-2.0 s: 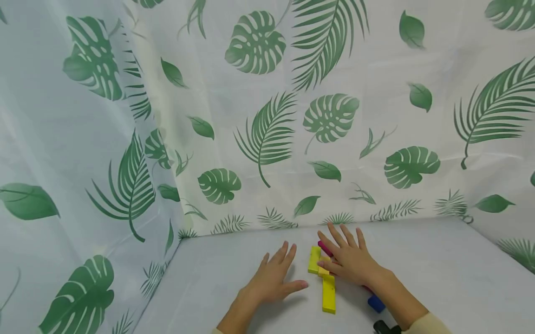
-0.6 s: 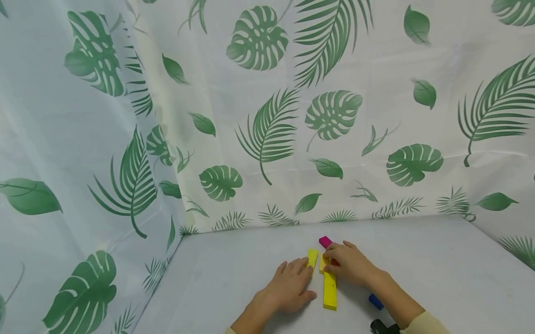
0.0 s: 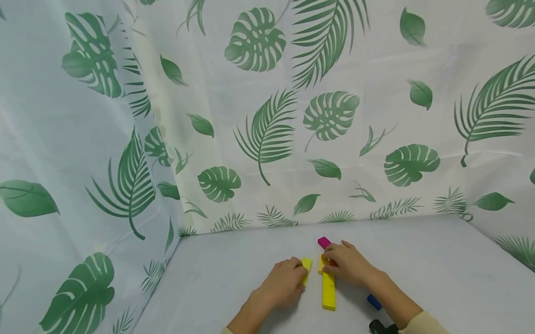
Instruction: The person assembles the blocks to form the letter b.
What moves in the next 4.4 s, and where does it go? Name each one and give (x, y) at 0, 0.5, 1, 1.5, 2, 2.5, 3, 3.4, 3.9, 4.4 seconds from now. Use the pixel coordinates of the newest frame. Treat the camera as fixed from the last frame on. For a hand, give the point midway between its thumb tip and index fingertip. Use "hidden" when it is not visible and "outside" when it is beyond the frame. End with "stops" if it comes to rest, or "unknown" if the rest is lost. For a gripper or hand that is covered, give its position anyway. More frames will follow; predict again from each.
long yellow block: (306, 270) (296, 279) (288, 287) (288, 292) (288, 294) (291, 302) stops
short pale orange-yellow block: (321, 265) (314, 263) (306, 262) (305, 262) (305, 263) (300, 268) (297, 271) (295, 273) stops
left hand: (315, 281) (308, 285) (301, 293) (299, 295) (300, 298) (302, 305) (302, 310) stops
right hand: (331, 264) (322, 266) (314, 266) (313, 263) (313, 263) (308, 269) (306, 272) (304, 274) stops

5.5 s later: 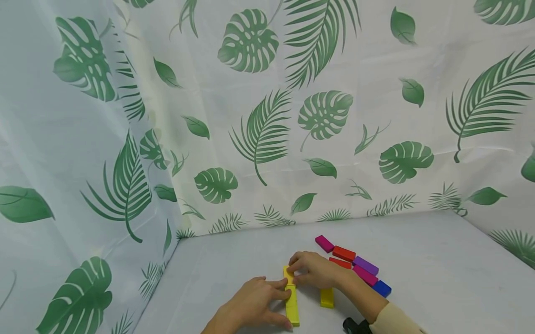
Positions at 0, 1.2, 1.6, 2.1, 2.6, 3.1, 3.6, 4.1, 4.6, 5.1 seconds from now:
long yellow block: (327, 296) (327, 296) (327, 296) (327, 296) (327, 296) (325, 289) (318, 284) (311, 277) (306, 272) (302, 266)
right hand: (298, 277) (297, 277) (307, 261) (319, 265) (327, 275) (326, 286) (324, 282) (319, 278) (315, 275) (311, 272)

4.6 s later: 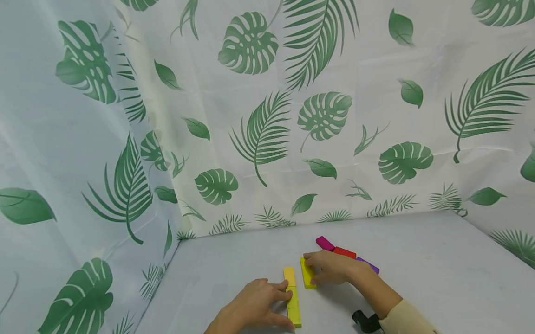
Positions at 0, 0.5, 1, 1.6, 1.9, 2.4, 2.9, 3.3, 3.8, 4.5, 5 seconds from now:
long yellow block: (307, 273) (302, 267) (300, 262) (298, 258) (296, 257) (292, 257) (290, 258) stops
right hand: (315, 276) (312, 273) (309, 267) (306, 264) (304, 261) (300, 258) (297, 258) (296, 259) stops

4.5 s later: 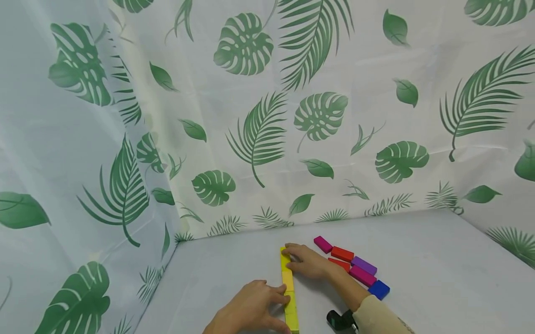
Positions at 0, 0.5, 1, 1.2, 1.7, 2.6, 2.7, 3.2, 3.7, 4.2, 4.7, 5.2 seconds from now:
right hand: (292, 259) (293, 261) (293, 261) (293, 260) (292, 262) (303, 244) (306, 242) (318, 243) (324, 247) stops

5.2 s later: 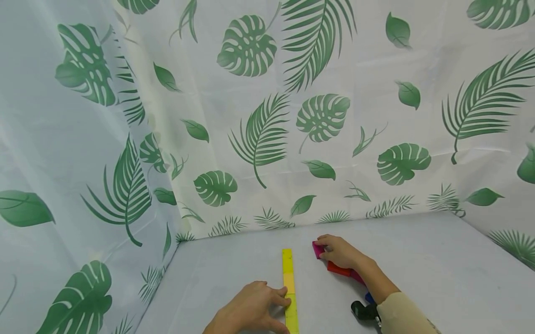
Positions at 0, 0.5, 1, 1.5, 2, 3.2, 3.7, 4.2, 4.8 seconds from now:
short magenta block: (318, 250) (316, 251) (309, 253) (305, 251) (301, 248) (296, 244) (294, 242) (292, 242) (289, 242)
right hand: (326, 250) (323, 251) (316, 255) (312, 251) (309, 247) (304, 243) (302, 242) (301, 240) (298, 241)

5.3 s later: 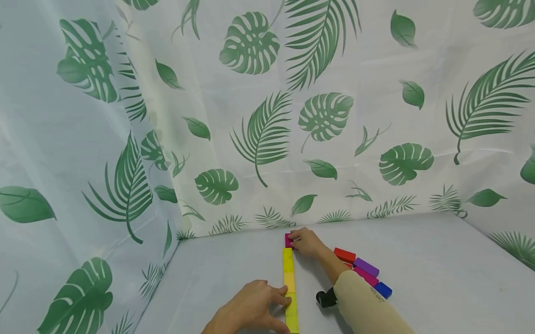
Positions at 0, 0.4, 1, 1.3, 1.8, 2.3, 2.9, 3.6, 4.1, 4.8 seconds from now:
right hand: (297, 240) (296, 241) (295, 241) (294, 241) (294, 242) (294, 248) (293, 255) (305, 251) (317, 246) (325, 246)

